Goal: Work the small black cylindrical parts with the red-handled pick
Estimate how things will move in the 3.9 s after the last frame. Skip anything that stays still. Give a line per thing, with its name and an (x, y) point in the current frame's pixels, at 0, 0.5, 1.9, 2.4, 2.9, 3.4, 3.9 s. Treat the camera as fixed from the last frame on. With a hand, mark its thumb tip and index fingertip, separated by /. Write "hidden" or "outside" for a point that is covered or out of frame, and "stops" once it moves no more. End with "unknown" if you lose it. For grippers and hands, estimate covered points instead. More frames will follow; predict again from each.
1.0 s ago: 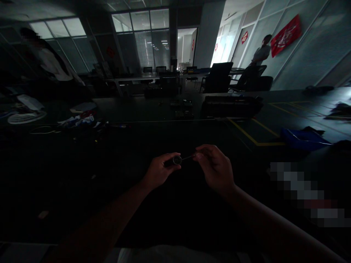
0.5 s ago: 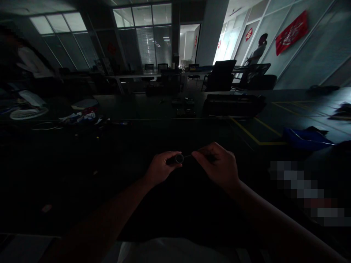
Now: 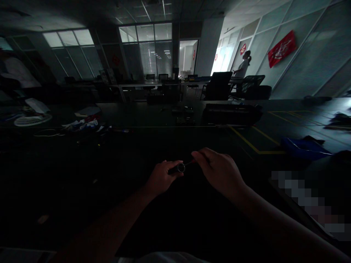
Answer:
red-handled pick: (195, 161) (195, 163) (196, 163) (199, 157) (200, 156) (215, 143) (213, 146)
small black cylindrical part: (178, 169) (177, 169) (176, 168) (178, 170) (177, 168) (184, 172) hidden
left hand: (182, 175)/(185, 162) (181, 174)/(183, 162) (181, 174)/(182, 162) (182, 175)/(185, 162) (180, 174)/(182, 165) (196, 176)/(191, 172) (214, 186)/(210, 178)
right hand: (193, 154)/(195, 161) (194, 156)/(192, 162) (198, 156)/(195, 158) (204, 147)/(200, 153) (208, 146)/(204, 152) (223, 139)/(218, 141) (222, 142)/(217, 142)

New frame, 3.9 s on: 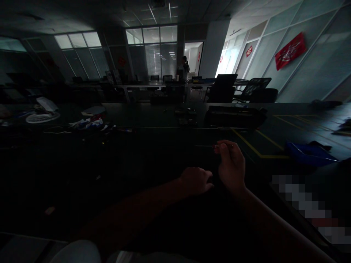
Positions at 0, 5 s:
red-handled pick: (213, 147) (204, 151)
right hand: (222, 144)/(218, 144) (209, 146)/(206, 148)

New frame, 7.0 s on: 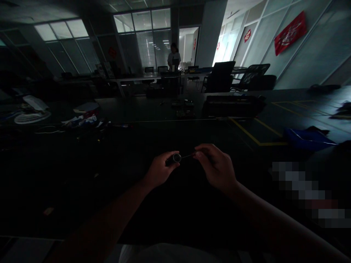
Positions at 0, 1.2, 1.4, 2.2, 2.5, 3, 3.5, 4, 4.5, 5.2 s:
right hand: (197, 153)/(194, 150) (193, 155)/(187, 148) (193, 153)/(188, 152) (193, 154)/(192, 153) (194, 151)/(192, 155) (198, 146)/(195, 149) (199, 144)/(197, 148) (193, 149)/(200, 160) (195, 148)/(195, 157) (193, 150)/(191, 150)

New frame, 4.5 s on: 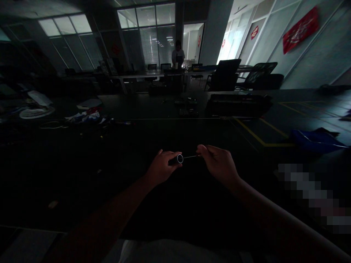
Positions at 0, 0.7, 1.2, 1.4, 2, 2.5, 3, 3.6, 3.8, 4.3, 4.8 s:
right hand: (199, 146)/(198, 156) (197, 149)/(194, 149) (198, 149)/(197, 153) (198, 151)/(199, 148) (207, 140)/(206, 146) (200, 147)/(199, 153) (197, 151)/(196, 154) (199, 148)/(195, 154) (198, 151)/(197, 145) (203, 142)/(202, 150) (199, 146)/(198, 155)

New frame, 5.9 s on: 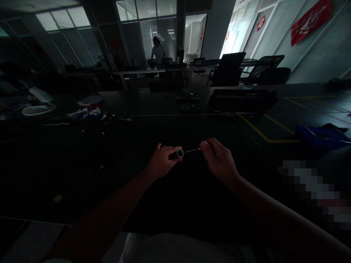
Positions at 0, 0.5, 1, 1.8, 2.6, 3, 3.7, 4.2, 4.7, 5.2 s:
right hand: (201, 143)/(199, 148) (200, 144)/(199, 147) (204, 140)/(202, 147) (204, 144)/(203, 148) (200, 146)/(196, 146) (200, 147)/(198, 146) (199, 149)/(197, 148) (209, 136)/(205, 142) (202, 143)/(200, 146) (199, 150)/(195, 149)

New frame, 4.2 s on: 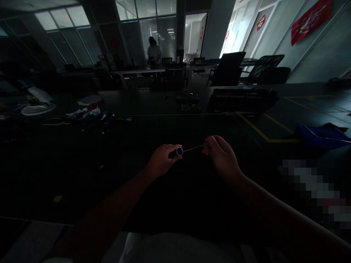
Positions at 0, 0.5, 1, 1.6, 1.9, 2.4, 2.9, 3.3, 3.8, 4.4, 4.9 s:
red-handled pick: (202, 145) (199, 147) (197, 150) (197, 151) (197, 152) (196, 153) (197, 153) (198, 150) (199, 150) (202, 147) (200, 147)
right hand: (209, 136)/(205, 142) (203, 143)/(200, 146) (199, 149)/(195, 149) (201, 146)/(194, 143) (201, 147)/(195, 145) (198, 148)/(194, 148) (198, 148)/(197, 146) (201, 146)/(197, 147) (201, 146)/(199, 148) (209, 136)/(204, 145) (204, 139)/(201, 146)

